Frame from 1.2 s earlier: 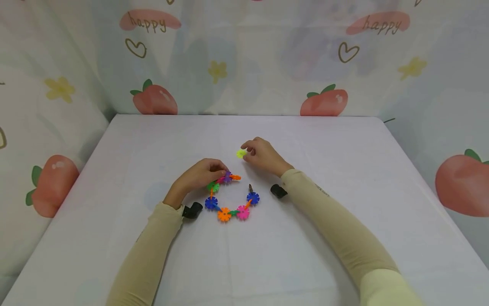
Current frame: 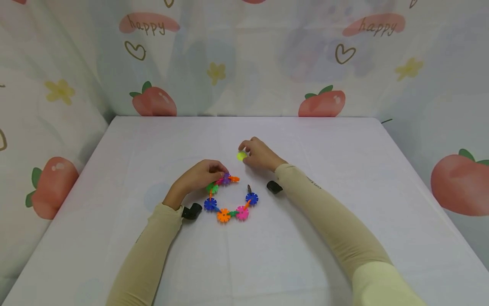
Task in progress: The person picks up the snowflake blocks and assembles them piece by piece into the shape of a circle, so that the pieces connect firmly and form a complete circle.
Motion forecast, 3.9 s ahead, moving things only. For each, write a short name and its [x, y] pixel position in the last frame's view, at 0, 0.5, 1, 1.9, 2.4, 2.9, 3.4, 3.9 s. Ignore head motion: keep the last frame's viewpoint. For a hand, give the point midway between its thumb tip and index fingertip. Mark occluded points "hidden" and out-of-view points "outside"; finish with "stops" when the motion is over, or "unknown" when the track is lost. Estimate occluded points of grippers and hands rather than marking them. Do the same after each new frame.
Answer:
yellow snowflake block: [241, 156] [244, 156] [250, 157] [252, 166] [245, 173] [243, 178] [241, 180] [238, 180]
right hand: [251, 156] [253, 157] [259, 157] [261, 165] [255, 170] [251, 174] [249, 177] [246, 177]

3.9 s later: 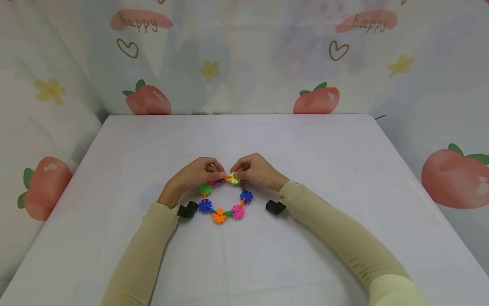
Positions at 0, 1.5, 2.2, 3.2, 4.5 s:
left hand: [234, 174] [230, 177] [230, 185] [233, 186] [205, 193]
right hand: [242, 174] [250, 188] [246, 184] stops

